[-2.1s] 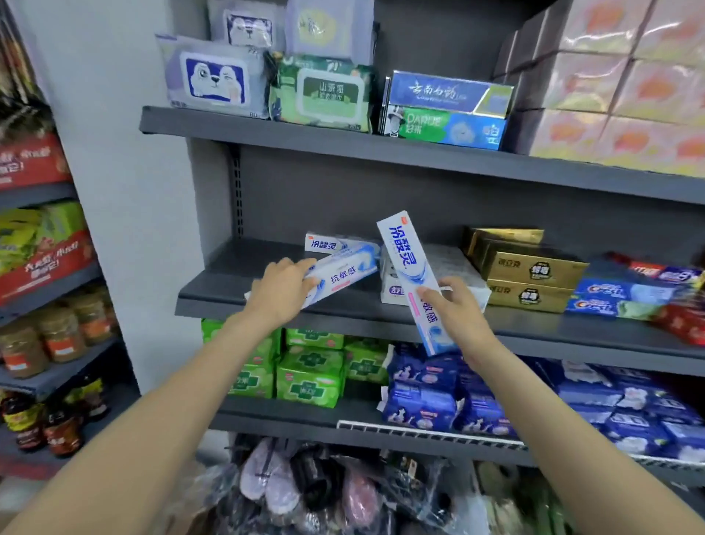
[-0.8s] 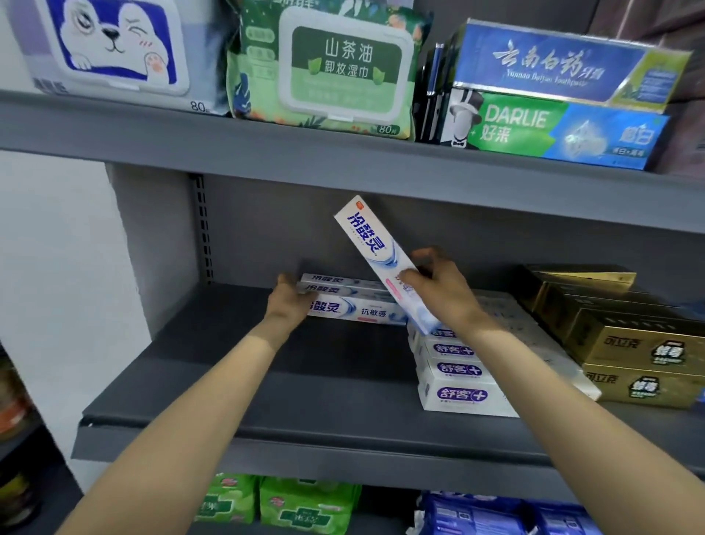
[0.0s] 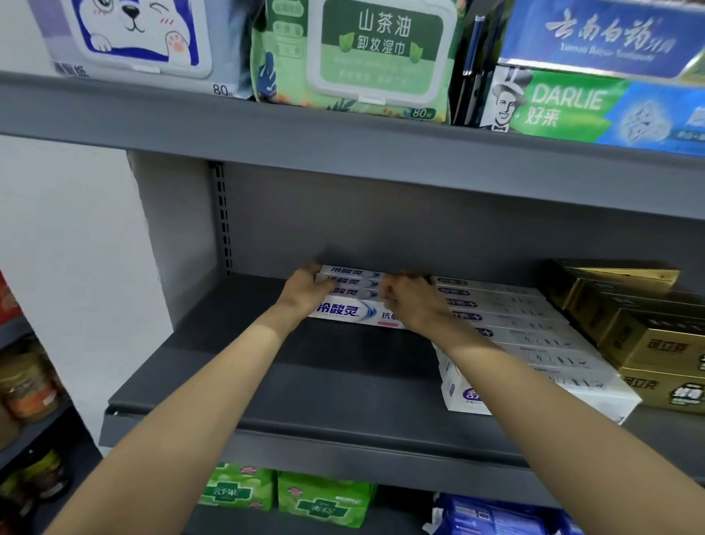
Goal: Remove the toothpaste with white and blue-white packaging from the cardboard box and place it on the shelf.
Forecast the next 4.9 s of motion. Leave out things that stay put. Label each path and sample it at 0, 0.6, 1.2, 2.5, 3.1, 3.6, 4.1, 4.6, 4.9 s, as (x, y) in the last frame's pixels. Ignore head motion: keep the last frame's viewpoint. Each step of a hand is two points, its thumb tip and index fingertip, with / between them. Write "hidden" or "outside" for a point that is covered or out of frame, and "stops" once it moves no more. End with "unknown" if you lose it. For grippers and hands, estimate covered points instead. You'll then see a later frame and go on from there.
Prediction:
white and blue toothpaste box: hidden hidden hidden outside outside hidden outside (355, 317) (369, 319)
white and blue toothpaste box: hidden hidden hidden outside outside hidden outside (481, 327) (450, 302)
left hand: (334, 282)/(332, 279) (344, 326)/(346, 312) outside outside outside outside outside (362, 325)/(374, 291) (374, 324)/(390, 294)
right hand: (391, 298)/(385, 292) (377, 349)/(368, 337) outside outside outside unknown

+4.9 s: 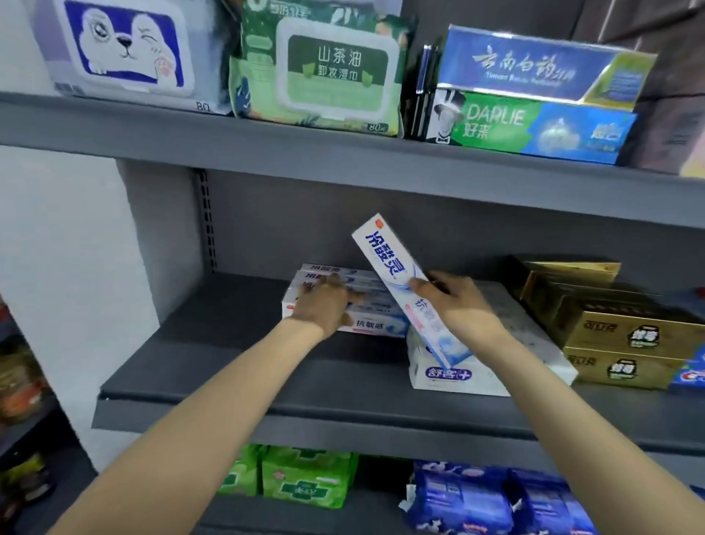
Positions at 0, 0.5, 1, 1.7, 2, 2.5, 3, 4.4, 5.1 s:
white and blue toothpaste box: (412, 291) (351, 271) (333, 316) (344, 323) (346, 316) stops
left hand: (350, 316)/(365, 288) (285, 281)/(289, 280) (300, 287)/(303, 281) (312, 312)/(315, 304) (307, 420)/(302, 410) outside outside outside outside
right hand: (407, 278)/(410, 292) (352, 272)/(353, 259) (341, 313)/(338, 282) (359, 331)/(351, 305) (347, 432)/(333, 427) outside outside outside outside

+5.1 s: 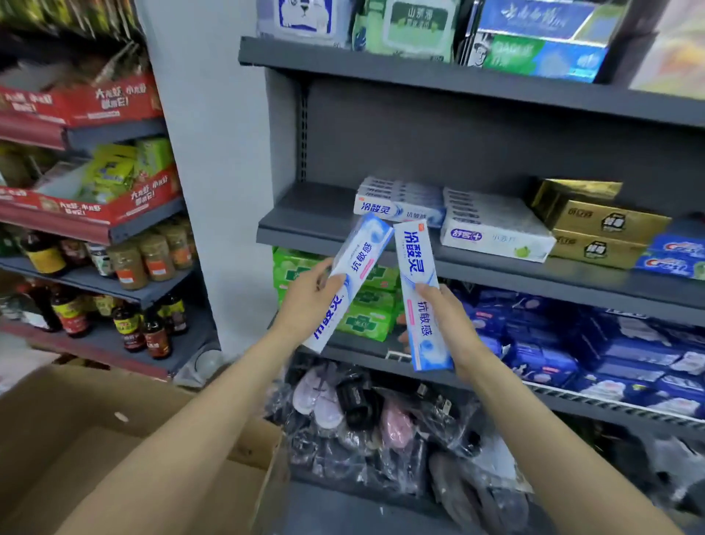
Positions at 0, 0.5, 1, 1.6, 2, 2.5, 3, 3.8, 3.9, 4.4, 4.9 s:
white and blue toothpaste box: (348, 283) (380, 213) (394, 216) (390, 215) (397, 212) stops
white and blue toothpaste box: (423, 295) (450, 197) (439, 185) (392, 186) (391, 215) (394, 222) stops
left hand: (341, 274)/(347, 269) (384, 209)/(392, 191) (400, 211)/(406, 197) (349, 184)/(358, 187) (362, 186)/(362, 190) (360, 199)/(359, 196) (334, 257)/(329, 261) outside outside outside outside
right hand: (413, 288)/(412, 293) (446, 187)/(443, 193) (436, 177)/(432, 188) (388, 189)/(389, 176) (390, 217)/(384, 195) (391, 221)/(389, 200) (370, 277)/(360, 270) outside outside outside outside

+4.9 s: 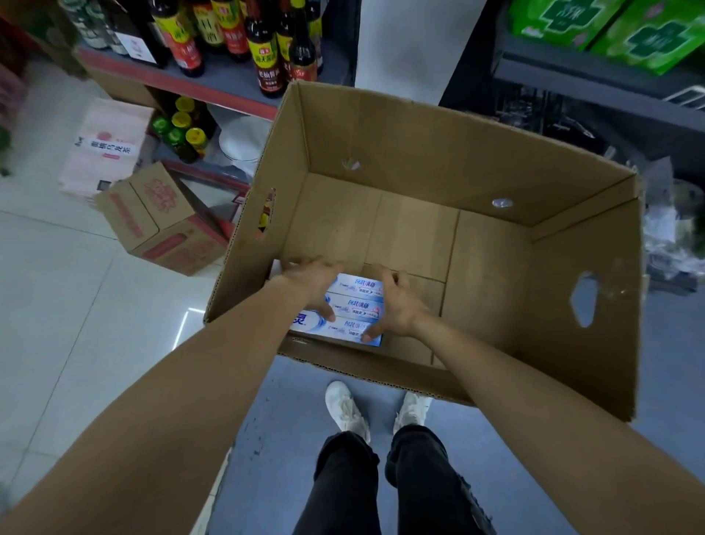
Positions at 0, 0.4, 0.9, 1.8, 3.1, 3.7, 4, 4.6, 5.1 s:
white and blue toothpaste box: (328, 282) (340, 278) (365, 226) outside outside outside stops
white and blue toothpaste box: (326, 303) (326, 298) (362, 257) outside outside outside outside outside outside
white and blue toothpaste box: (324, 327) (321, 320) (363, 282) outside outside outside outside outside outside
left hand: (332, 318)/(340, 269) (323, 331)/(353, 261) (379, 288)/(364, 206) outside outside outside outside outside outside
right hand: (365, 339)/(376, 268) (362, 329)/(377, 305) (399, 227)/(402, 236) outside outside outside outside outside outside

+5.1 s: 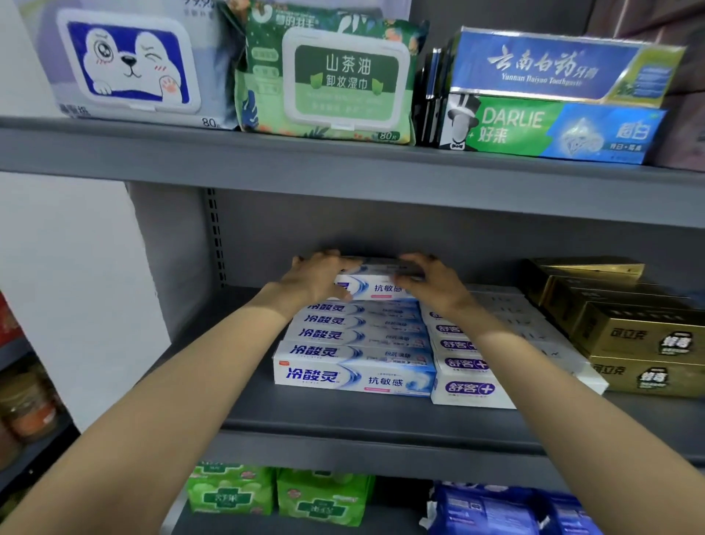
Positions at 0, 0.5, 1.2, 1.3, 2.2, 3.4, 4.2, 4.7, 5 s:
white and blue toothpaste box: (365, 262) (365, 262) (361, 257) (356, 256) (357, 257) (357, 258) (362, 259) (351, 257) (347, 257)
white and blue toothpaste box: (362, 278) (363, 269) (363, 267) (358, 265) (356, 267) (360, 267) (363, 269) (349, 267) (346, 266)
white and blue toothpaste box: (366, 283) (361, 291) (365, 289) (362, 288) (356, 287) (361, 288) (364, 289) (348, 288) (343, 288)
left hand: (352, 292)/(361, 259) (331, 290)/(299, 265) (343, 294)/(333, 267) (337, 294)/(326, 268) (312, 263)/(327, 284) (322, 305)/(321, 291) (357, 290)/(345, 245) (343, 295)/(347, 256) (337, 295)/(342, 255)
right hand: (391, 275)/(399, 257) (400, 298)/(412, 260) (390, 301)/(405, 263) (388, 299)/(403, 261) (380, 299)/(401, 265) (349, 378)/(358, 304) (406, 267)/(412, 277) (401, 246)/(393, 273) (388, 236)/(380, 276)

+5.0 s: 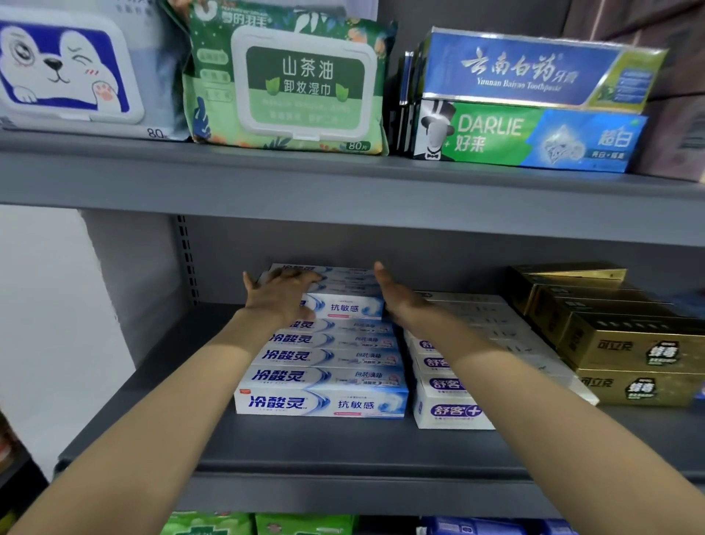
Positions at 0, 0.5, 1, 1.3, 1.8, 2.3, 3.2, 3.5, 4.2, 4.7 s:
white and blue toothpaste box: (328, 327) (328, 327) (328, 327) (328, 327) (328, 327) (328, 327) (322, 341) (323, 339) (316, 345) (314, 349)
white and blue toothpaste box: (326, 341) (326, 341) (326, 341) (326, 341) (326, 341) (326, 341) (323, 357) (324, 354) (319, 360) (315, 364)
white and blue toothpaste box: (324, 357) (324, 357) (324, 357) (324, 357) (324, 357) (324, 357) (323, 371) (324, 369) (319, 375) (315, 381)
white and blue toothpaste box: (321, 397) (321, 397) (321, 397) (321, 397) (321, 397) (321, 397) (323, 400) (325, 398) (320, 403) (316, 411)
left hand: (315, 311)/(320, 268) (282, 260)/(248, 272) (300, 281)/(284, 290) (300, 280)/(286, 289) (284, 286)/(270, 292) (306, 306)/(257, 291) (278, 344)/(279, 340) (269, 343)/(272, 338) (269, 348)/(272, 344) (302, 396)/(286, 335)
right hand: (366, 249)/(362, 289) (393, 252)/(389, 292) (379, 253)/(363, 281) (372, 274)/(363, 291) (356, 295)/(363, 301) (366, 319)/(363, 318) (361, 320)/(365, 313) (365, 326)/(363, 324) (343, 344)/(358, 336) (323, 403)/(356, 334)

